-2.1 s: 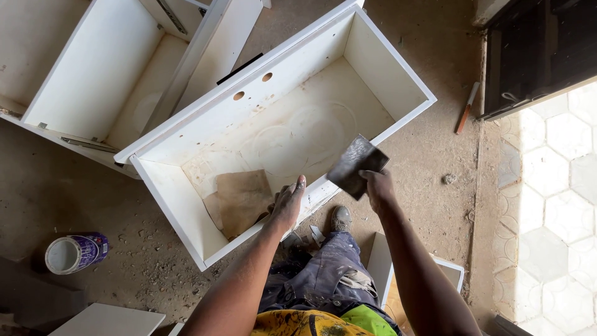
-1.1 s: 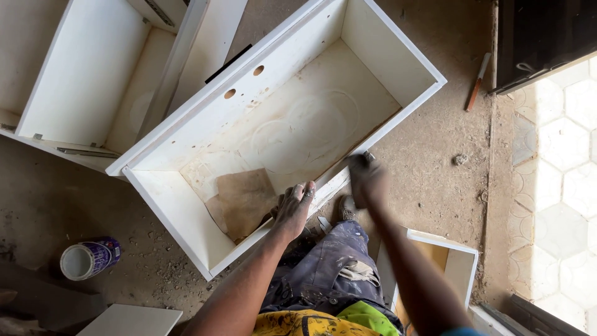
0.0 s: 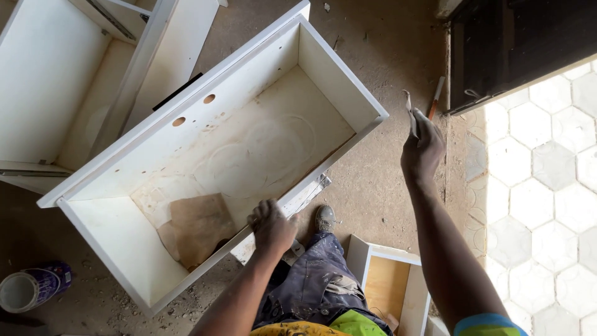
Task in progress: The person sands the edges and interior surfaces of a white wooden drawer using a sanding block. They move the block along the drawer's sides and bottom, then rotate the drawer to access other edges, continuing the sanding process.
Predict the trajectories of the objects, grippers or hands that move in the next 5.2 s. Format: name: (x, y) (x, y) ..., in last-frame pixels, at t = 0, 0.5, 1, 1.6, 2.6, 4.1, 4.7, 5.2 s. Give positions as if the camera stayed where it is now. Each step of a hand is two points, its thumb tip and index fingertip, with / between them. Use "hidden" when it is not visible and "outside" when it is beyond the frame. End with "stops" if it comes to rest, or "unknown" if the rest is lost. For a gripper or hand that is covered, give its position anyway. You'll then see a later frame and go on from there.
dark folded sandpaper sheet: (411, 116) (351, 147) (336, 162) (349, 155) (364, 159) (388, 135) (403, 129) (315, 198)
left hand: (298, 215)/(276, 206) (308, 207)/(289, 197) (312, 210)/(290, 199) (311, 213)/(291, 199) (310, 213)/(291, 199) (310, 214)/(289, 199) (313, 212)/(287, 199) (306, 202)/(294, 199)
right hand: (414, 118)/(413, 111) (355, 169)/(346, 162) (345, 182)/(334, 174) (354, 175)/(347, 166) (354, 145)/(358, 146) (383, 117)/(387, 122) (400, 108)/(402, 114) (305, 194)/(309, 198)

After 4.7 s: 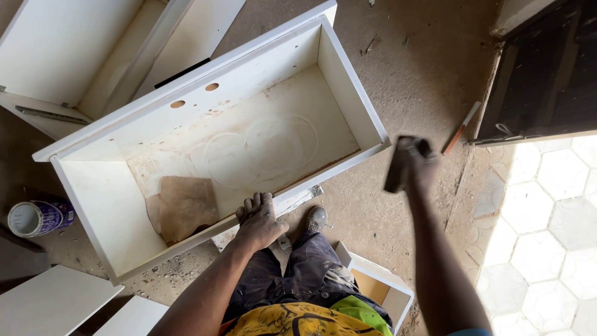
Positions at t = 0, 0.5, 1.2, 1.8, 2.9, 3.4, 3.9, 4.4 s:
dark folded sandpaper sheet: (402, 162) (293, 212) (374, 167) (338, 201) (389, 129) (368, 112) (404, 166) (347, 211)
left hand: (291, 224)/(270, 204) (284, 214)/(275, 206) (285, 214)/(273, 201) (289, 202)/(272, 200) (366, 160)/(362, 162) (361, 161)/(363, 156) (340, 205)/(338, 173) (260, 242)/(222, 225)
right hand: (405, 139)/(405, 147) (284, 206)/(288, 210) (376, 146)/(382, 148) (338, 187)/(345, 190) (366, 116)/(377, 122) (353, 99)/(362, 98) (404, 152)/(409, 153) (347, 205)/(351, 201)

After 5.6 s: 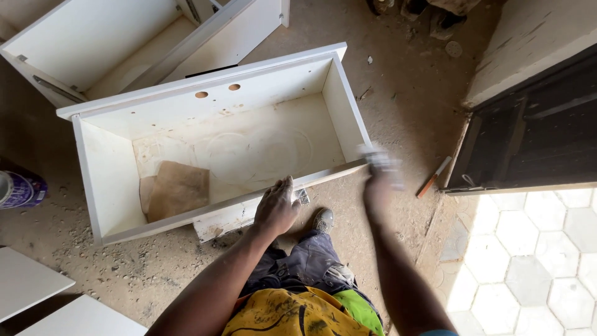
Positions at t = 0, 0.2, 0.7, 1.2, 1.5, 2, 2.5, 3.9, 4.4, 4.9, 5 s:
dark folded sandpaper sheet: (381, 166) (333, 172) (393, 166) (411, 139) (415, 144) (404, 110) (375, 136) (358, 71) (365, 89) (346, 77) (357, 87)
left hand: (300, 203)/(289, 179) (291, 207)/(287, 180) (332, 190)/(316, 173) (377, 180)/(367, 155) (395, 186)/(382, 162) (357, 164)/(360, 165) (379, 170)/(370, 170) (362, 151)/(368, 157) (374, 134)/(363, 141) (368, 139)/(361, 144) (369, 138)/(361, 143)
right hand: (374, 172)/(370, 164) (331, 194)/(325, 189) (398, 153)/(396, 153) (405, 128)/(402, 128) (412, 137)/(404, 131) (403, 106)/(392, 92) (388, 142)/(378, 145) (350, 63)/(355, 70) (372, 91)/(366, 92) (354, 85)/(348, 83) (359, 85)/(352, 85)

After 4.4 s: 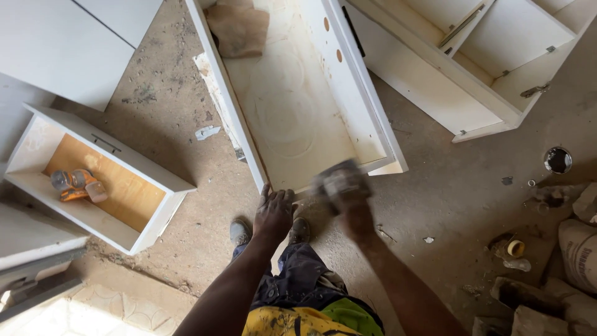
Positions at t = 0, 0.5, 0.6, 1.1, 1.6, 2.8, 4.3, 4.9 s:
dark folded sandpaper sheet: (340, 184) (364, 174) (354, 188) (336, 192) (391, 171) (361, 192) (376, 179) (379, 174)
right hand: (339, 194)/(335, 184) (357, 185)/(357, 176) (358, 191)/(355, 180) (338, 205)/(338, 188) (394, 179)/(395, 172) (359, 171)/(361, 180) (370, 188)/(371, 181) (373, 180)/(372, 176)

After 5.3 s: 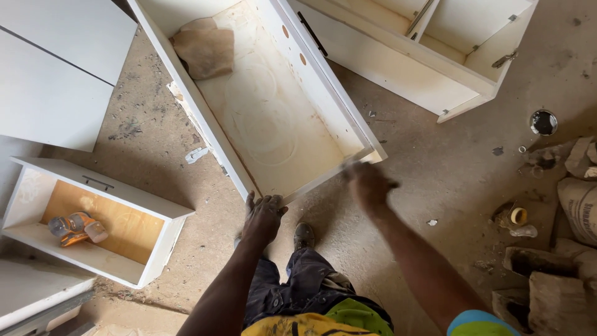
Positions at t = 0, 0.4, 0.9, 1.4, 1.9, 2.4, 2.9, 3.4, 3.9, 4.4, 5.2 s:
dark folded sandpaper sheet: (359, 174) (371, 162) (363, 181) (346, 243) (420, 202) (420, 174) (433, 191) (420, 200) (393, 205) (432, 151) (341, 152)
left hand: (287, 207)/(281, 199) (288, 207)/(282, 199) (282, 208)/(280, 198) (301, 231)/(293, 198) (370, 191)/(363, 156) (356, 201)/(343, 168) (298, 223)/(267, 211) (340, 209)/(317, 184) (381, 200)/(379, 196) (431, 145)/(440, 137) (345, 154)/(348, 154)
right hand: (353, 175)/(351, 171) (370, 165)/(368, 155) (352, 182)/(354, 176) (338, 231)/(354, 217) (416, 192)/(420, 175) (422, 169)/(415, 161) (435, 182)/(428, 179) (420, 192)/(412, 184) (397, 197)/(393, 182) (424, 138)/(414, 130) (408, 131)/(402, 130)

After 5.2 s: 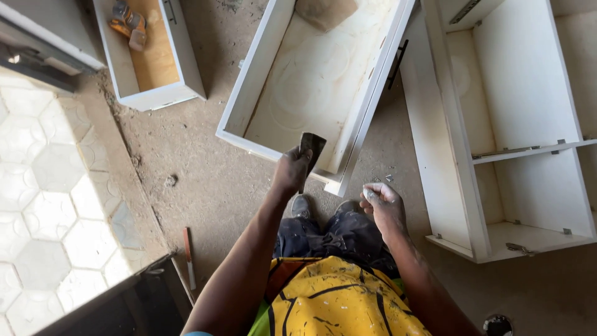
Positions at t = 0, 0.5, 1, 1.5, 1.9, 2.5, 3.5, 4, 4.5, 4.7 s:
dark folded sandpaper sheet: (311, 152) (334, 160) (336, 155) (333, 157) (341, 157) (342, 152) (340, 167) (343, 151) (351, 139) (349, 136)
left hand: (311, 155)/(314, 160) (364, 171)/(353, 172) (335, 163)/(320, 143) (337, 161)/(331, 165) (343, 163)/(332, 164) (345, 161)/(335, 158) (341, 172)/(335, 178) (343, 157)/(341, 158) (350, 149)/(347, 146) (348, 146)/(344, 140)
right hand: (367, 191)/(366, 187) (365, 196)/(365, 193) (360, 193)/(358, 189) (361, 168)/(362, 165) (362, 146)/(361, 138) (357, 136)/(359, 142) (360, 151)/(362, 142) (359, 149)/(355, 140) (347, 155)/(346, 146) (355, 148)/(355, 138)

